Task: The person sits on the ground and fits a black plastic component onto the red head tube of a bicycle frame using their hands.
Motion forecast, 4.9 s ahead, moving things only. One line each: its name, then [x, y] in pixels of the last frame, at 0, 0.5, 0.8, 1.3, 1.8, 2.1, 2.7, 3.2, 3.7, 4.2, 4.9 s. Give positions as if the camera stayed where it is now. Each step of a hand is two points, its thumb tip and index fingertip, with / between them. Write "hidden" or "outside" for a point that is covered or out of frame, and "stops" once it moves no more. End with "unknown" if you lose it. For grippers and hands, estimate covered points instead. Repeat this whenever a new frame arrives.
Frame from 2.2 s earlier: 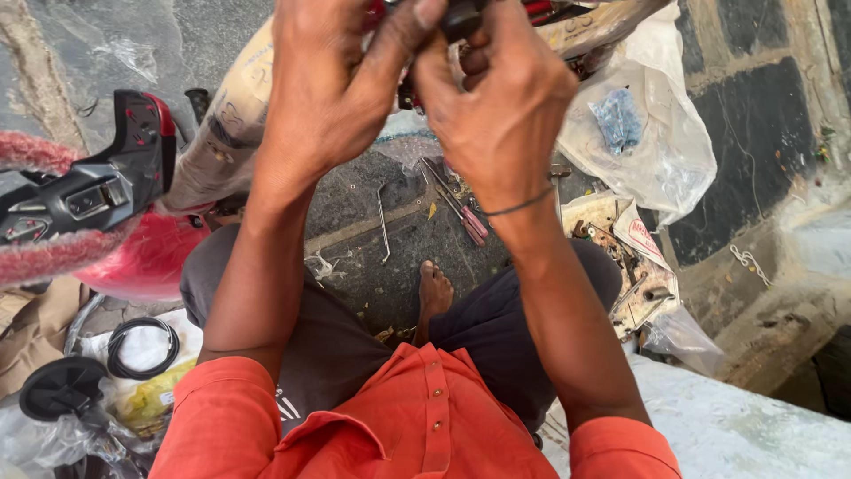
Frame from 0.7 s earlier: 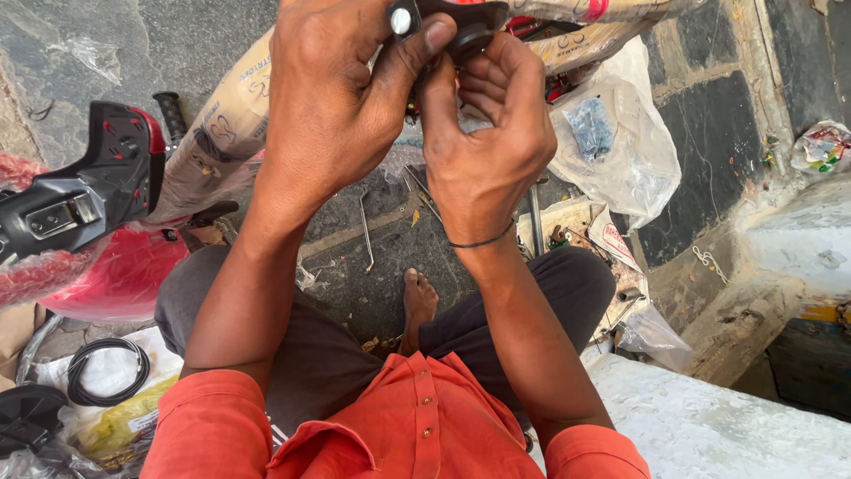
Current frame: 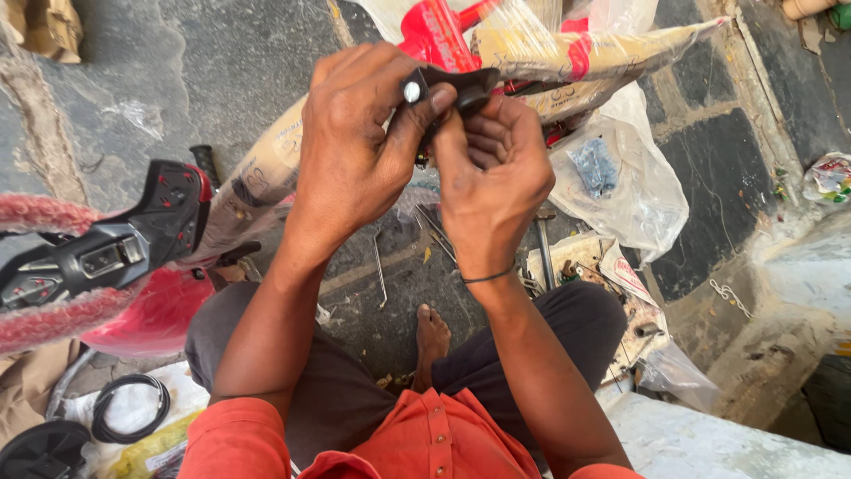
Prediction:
left hand: [445, 95]/[422, 90] [440, 100]/[419, 93] [443, 101]/[422, 94] [447, 96]/[423, 98] [436, 101]/[421, 96] [440, 100]/[424, 97] [432, 104]/[419, 95] [437, 99]/[416, 104] [430, 99]/[426, 98] [427, 100]/[420, 99] [424, 104]/[420, 104]
right hand: [449, 110]/[471, 103] [440, 118]/[478, 102] [445, 114]/[471, 108] [446, 116]/[482, 99] [470, 115]/[474, 106] [511, 92]/[437, 125] [437, 124]/[486, 107] [442, 109]/[468, 118] [485, 99]/[444, 132] [498, 97]/[431, 142] [439, 129]/[484, 96]

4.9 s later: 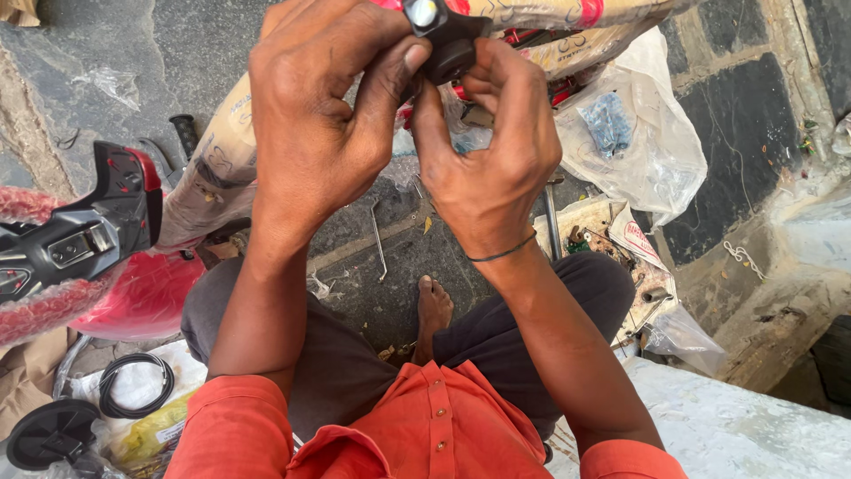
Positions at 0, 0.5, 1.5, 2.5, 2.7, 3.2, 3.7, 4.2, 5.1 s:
black crank arm with round bearing cup: [447, 40] [442, 37] [450, 32] [440, 35] [446, 41] [440, 47] [441, 44] [440, 43] [431, 63]
left hand: [409, 49]/[404, 50] [398, 58]/[401, 44] [400, 59]/[400, 50] [407, 51]/[406, 45] [407, 48]/[401, 41] [404, 40]/[407, 33] [393, 51]/[405, 33] [386, 59]/[397, 42] [440, 92]/[428, 35]
right hand: [429, 83]/[481, 39] [440, 83]/[470, 41] [448, 56]/[442, 83] [478, 46]/[437, 78] [430, 50]/[455, 75] [482, 40]/[435, 85] [432, 61]/[471, 36] [417, 65]/[461, 32] [446, 97]/[483, 41]

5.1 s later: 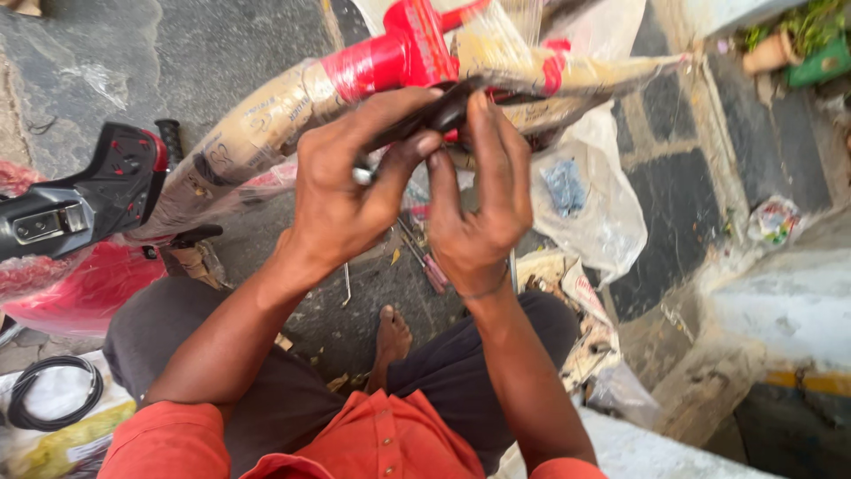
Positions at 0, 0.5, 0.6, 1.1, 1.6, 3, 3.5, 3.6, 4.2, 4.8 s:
black crank arm with round bearing cup: [432, 116] [433, 148] [442, 147] [433, 128] [440, 122] [438, 110] [443, 109] [444, 107] [439, 105] [438, 95]
left hand: [438, 140]/[433, 95] [438, 174]/[432, 135] [430, 166]/[420, 139] [412, 157]/[412, 111] [406, 148]/[426, 99] [411, 129]/[416, 91] [415, 123]/[416, 99] [416, 115]/[415, 102] [410, 116]/[414, 101] [405, 108]/[403, 99]
right hand: [441, 144]/[476, 103] [470, 171]/[498, 148] [469, 169]/[494, 153] [462, 138]/[505, 110] [444, 148]/[475, 108] [428, 142]/[473, 108] [429, 135]/[470, 108] [436, 132]/[470, 107] [433, 136]/[467, 106] [442, 337]/[388, 331]

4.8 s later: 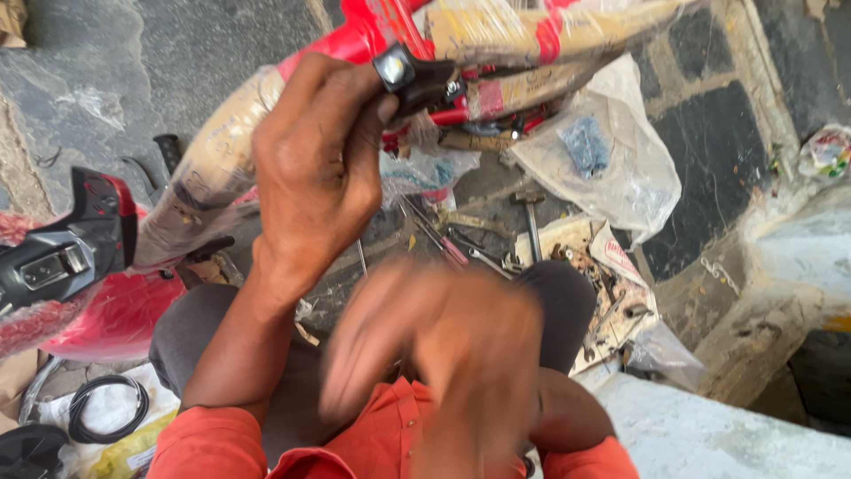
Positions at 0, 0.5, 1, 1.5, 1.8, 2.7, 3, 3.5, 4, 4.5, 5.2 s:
right hand: [432, 357]/[380, 346] outside [460, 106]/[420, 130] [452, 89]/[408, 122] [410, 111]/[428, 118] [401, 115]/[439, 89] [397, 112]/[444, 79] [462, 79]/[407, 113] [411, 111]/[442, 79] [422, 101]/[421, 106] [426, 104]/[424, 114]

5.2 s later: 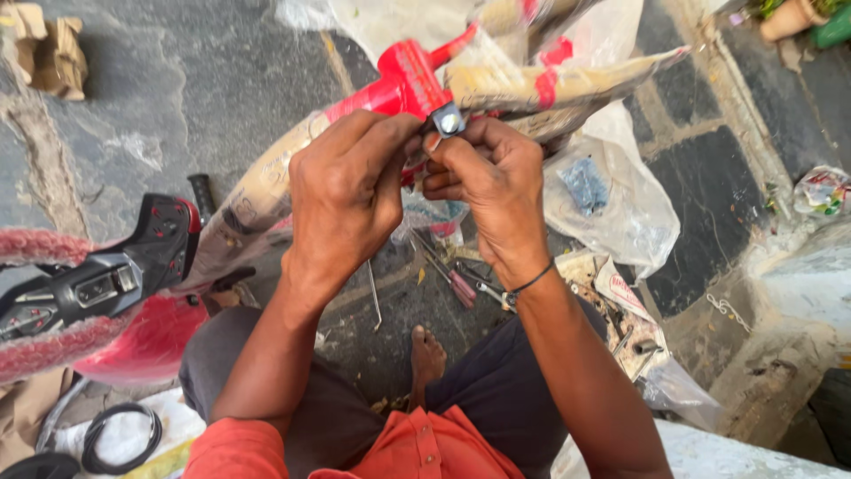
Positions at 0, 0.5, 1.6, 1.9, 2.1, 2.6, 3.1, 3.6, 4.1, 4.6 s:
black crank arm with round bearing cup: [443, 126] [459, 127] [457, 202] [441, 199] [436, 197] [470, 195] [476, 217] [521, 261] [523, 278] [522, 286]
left hand: [402, 139]/[413, 119] [390, 158]/[395, 138] [388, 229]/[387, 205] [384, 197]/[389, 171] [389, 198]/[398, 170] [371, 235]/[408, 186] [449, 241]/[430, 215] [458, 274]/[454, 266] [465, 292]/[462, 280] [476, 296]/[465, 289]
right hand: [440, 137]/[438, 146] [449, 153]/[443, 158] [454, 167]/[453, 157] [457, 191]/[466, 174] [452, 188]/[465, 172] [463, 218]/[443, 206] [465, 229]/[477, 213] [504, 280]/[505, 243] [512, 290]/[542, 265] [518, 321]/[552, 284]

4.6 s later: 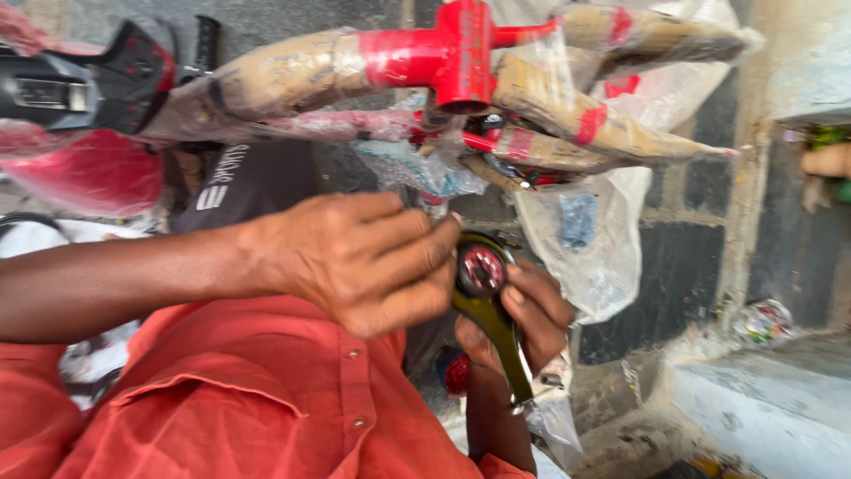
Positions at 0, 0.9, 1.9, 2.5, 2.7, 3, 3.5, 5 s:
black crank arm with round bearing cup: [485, 286] [364, 266] [344, 235] [352, 241] [350, 243] [350, 247] [361, 221] [367, 217]
left hand: [434, 272]/[426, 259] [353, 234]/[355, 259] [331, 210]/[324, 234] [331, 218]/[350, 229] [336, 227]/[344, 237] [334, 233]/[336, 244] [339, 218]/[353, 221] [347, 219]/[359, 220]
right hand: [462, 318]/[516, 300] [394, 277]/[397, 271] [374, 213]/[348, 213] [390, 219]/[375, 231] [392, 195]/[370, 210] [368, 180]/[344, 220] [408, 213]/[405, 205] [395, 248]/[364, 221]

